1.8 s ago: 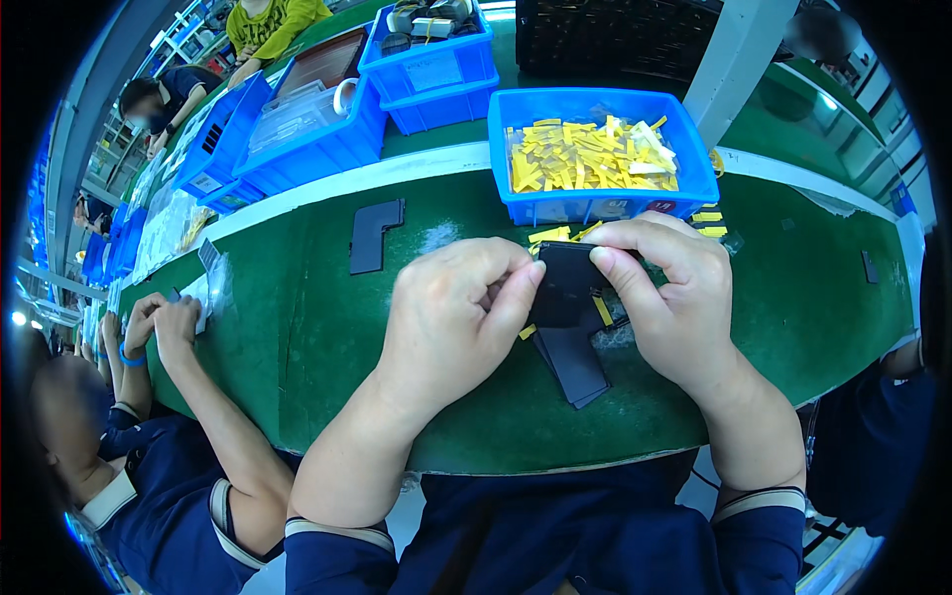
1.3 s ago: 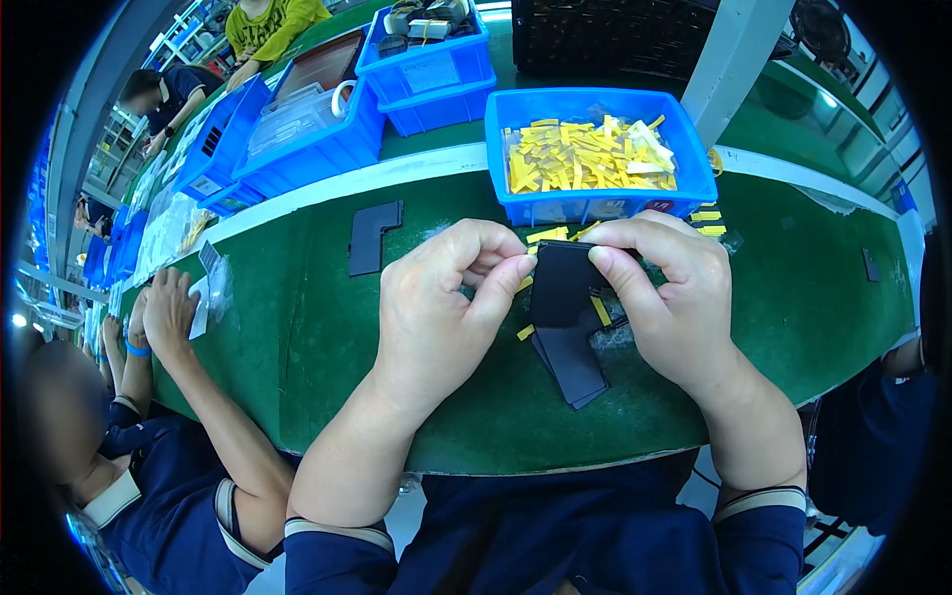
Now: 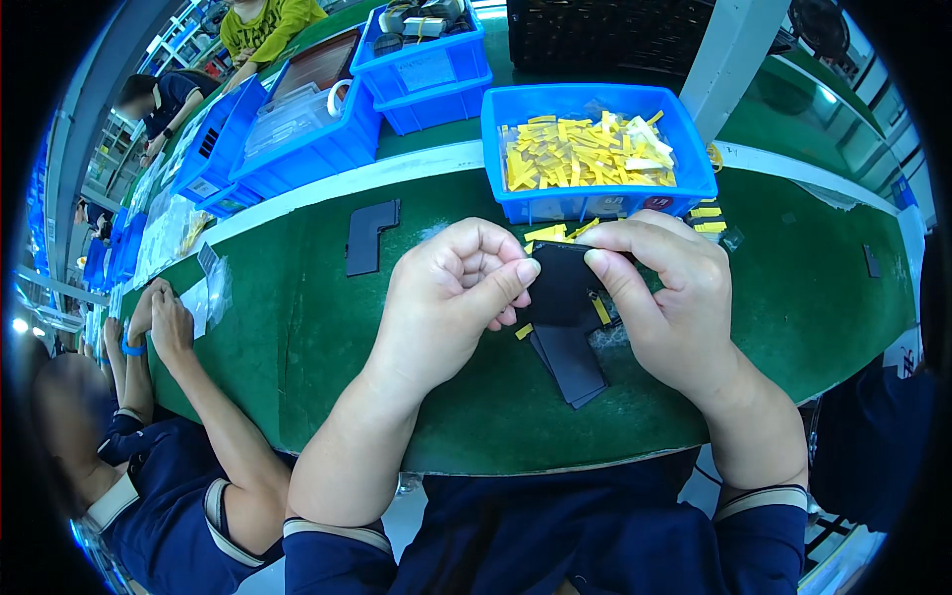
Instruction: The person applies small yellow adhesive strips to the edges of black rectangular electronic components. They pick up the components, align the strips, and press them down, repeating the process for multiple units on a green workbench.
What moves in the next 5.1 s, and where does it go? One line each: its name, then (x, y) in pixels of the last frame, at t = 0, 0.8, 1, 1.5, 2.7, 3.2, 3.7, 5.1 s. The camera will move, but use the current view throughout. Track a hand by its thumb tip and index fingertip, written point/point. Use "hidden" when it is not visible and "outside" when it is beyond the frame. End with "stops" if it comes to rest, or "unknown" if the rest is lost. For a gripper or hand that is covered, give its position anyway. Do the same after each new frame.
black L-shaped component: (562, 283) (565, 283) (559, 289) (567, 302) (561, 306) (561, 307) (565, 299) (564, 316)
left hand: (529, 264)/(523, 264) (523, 265)/(522, 247) (524, 267)/(523, 253) (549, 277)/(542, 264) (529, 279)/(531, 268) (530, 283)/(532, 268) (534, 278)/(536, 271) (543, 281)/(540, 271)
right hand: (602, 255)/(599, 243) (603, 255)/(599, 245) (593, 261)/(590, 247) (581, 270)/(584, 259) (579, 278)/(583, 267) unknown

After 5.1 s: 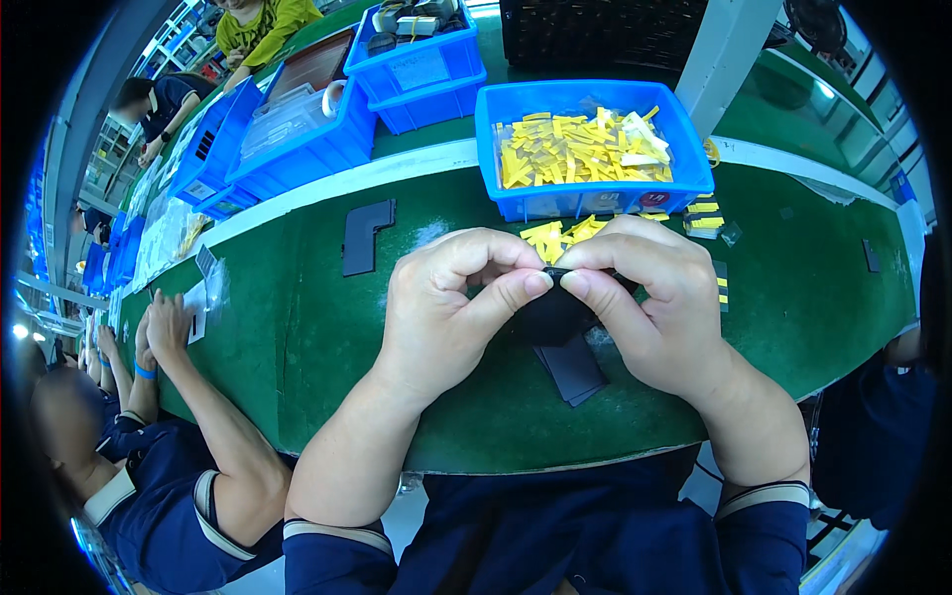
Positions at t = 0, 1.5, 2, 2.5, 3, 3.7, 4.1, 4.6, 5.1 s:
black L-shaped component: (556, 312) (357, 223) stops
black L-shaped component: (571, 367) (571, 367) (571, 367) (577, 334) (563, 301) (556, 294) (561, 300) (559, 321) (564, 300)
left hand: (537, 278)/(534, 267) (347, 211)/(346, 194) (412, 215)/(384, 177) (582, 353)/(573, 290) (533, 278)/(535, 236) (523, 273)/(520, 235) (525, 278)/(525, 239) (534, 281)/(545, 234) (529, 283)/(526, 239)
right hand: (574, 278)/(574, 265) (572, 257)/(573, 226) (578, 255)/(579, 229) (602, 237)/(600, 210) (610, 219)/(616, 196) (607, 224)/(602, 218) (601, 231)/(605, 231) (603, 249)/(581, 220) (595, 241)/(596, 198)

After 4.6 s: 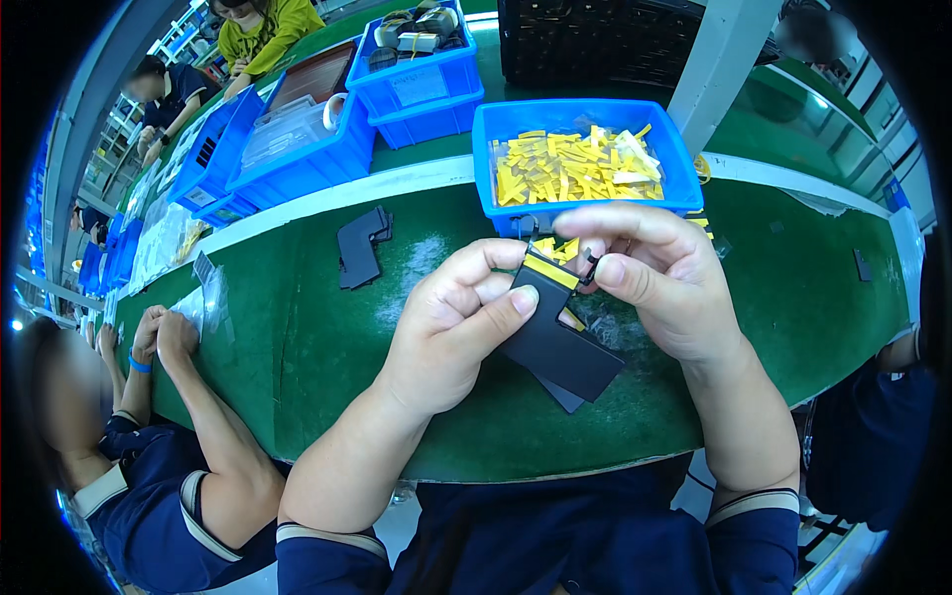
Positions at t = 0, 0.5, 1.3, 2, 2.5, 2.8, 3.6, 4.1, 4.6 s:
black L-shaped component: (550, 336) (556, 315) (554, 313) (541, 290) (557, 305) (559, 322) (553, 331) (553, 330) (546, 320)
left hand: (528, 297)/(539, 251) (523, 298)/(520, 255) (548, 303)/(529, 255) (525, 283)/(510, 245) (542, 299)/(535, 270) (545, 302)/(540, 274) (532, 310)/(536, 280) (529, 311)/(536, 282) (548, 311)/(539, 283)
right hand: (593, 267)/(573, 239) (587, 258)/(587, 218) (572, 278)/(574, 260) (597, 254)/(604, 247) (580, 279)/(577, 263) (577, 283)/(573, 265) (563, 290)/(564, 276) (583, 294)/(579, 285) (573, 294)/(574, 281)

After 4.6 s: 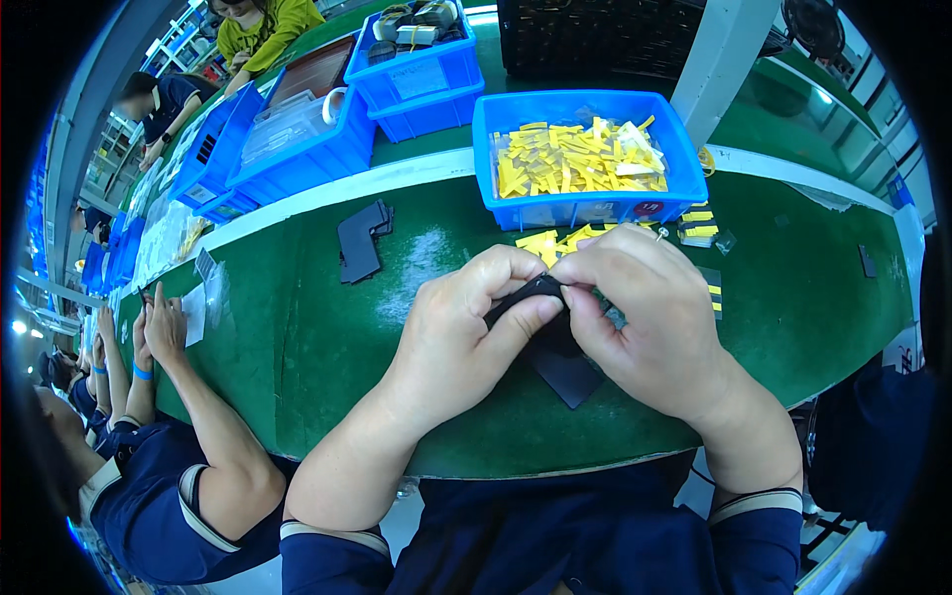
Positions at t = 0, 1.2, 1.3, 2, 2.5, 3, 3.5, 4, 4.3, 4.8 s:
black L-shaped component: (547, 315) (537, 341) (537, 341) (552, 312) (556, 313) (555, 321) (555, 326) (552, 320) (552, 317) (564, 299)
left hand: (551, 306)/(541, 277) (542, 313)/(541, 296) (542, 317)/(542, 299) (545, 306)/(540, 241) (549, 309)/(548, 244) (538, 299)/(533, 277) (527, 297)/(533, 285) (533, 299)/(532, 281) (533, 296)/(531, 282) (519, 286)/(524, 277)
right hand: (575, 288)/(576, 275) (555, 313)/(568, 300) (555, 315)/(568, 302) (564, 283)/(563, 265) (566, 283)/(569, 265) (571, 280)/(573, 264) (568, 287)/(571, 270) (573, 283)/(576, 267) (573, 285)/(575, 271) (599, 255)/(599, 246)

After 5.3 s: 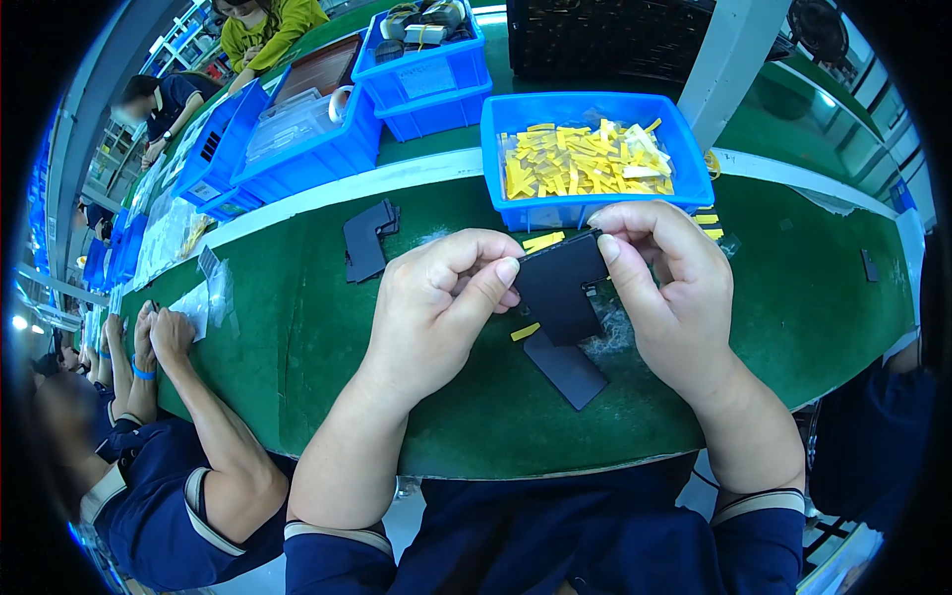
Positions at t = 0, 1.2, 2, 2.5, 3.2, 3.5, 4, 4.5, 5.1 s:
black L-shaped component: (559, 283) (545, 321) (552, 303) stops
left hand: (504, 263)/(516, 260) (530, 289)/(526, 280) (525, 282)/(515, 281) (529, 296)/(512, 305) (525, 284)/(517, 274) (518, 279)/(521, 265) (518, 270)/(517, 257) (535, 276)/(532, 277) (531, 275)/(523, 269)
right hand: (610, 249)/(605, 223) (565, 295)/(564, 278) (582, 275)/(585, 267) (578, 281)/(581, 273) (586, 274)/(589, 267) (587, 273)/(589, 266) (586, 269)/(589, 262) (585, 271)/(588, 264) (582, 276)/(585, 268)

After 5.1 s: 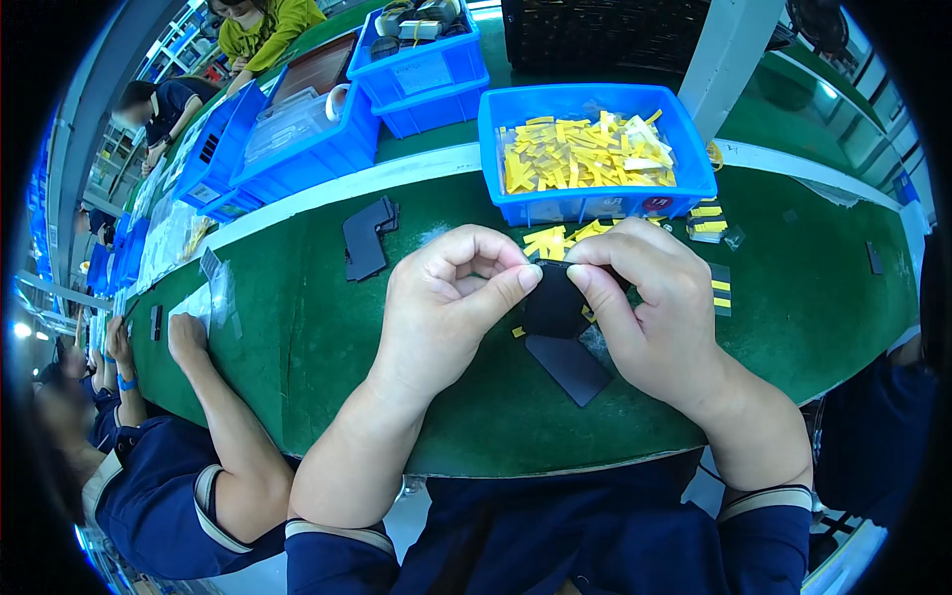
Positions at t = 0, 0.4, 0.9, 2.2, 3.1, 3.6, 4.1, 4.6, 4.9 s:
black L-shaped component: (555, 300) (554, 304) (551, 310) (365, 236) (365, 236) (365, 236) (365, 236) hidden hidden
black L-shaped component: (568, 364) (568, 364) (568, 364) (568, 364) (558, 319) (564, 310) (557, 306) (560, 308) (552, 311)
left hand: (530, 271)/(521, 265) (527, 273)/(529, 262) (535, 281)/(538, 238) (554, 313)/(521, 251) (546, 291)/(545, 272) (539, 290)/(539, 255) (533, 282)/(531, 254) stops
right hand: (582, 271)/(585, 262) (583, 272)/(587, 261) (580, 266)/(582, 261) (578, 262)/(575, 240) (622, 230)/(621, 203) (606, 234)/(600, 210) (602, 235)/(593, 217) (614, 241)/(595, 244) (598, 239)/(594, 215)

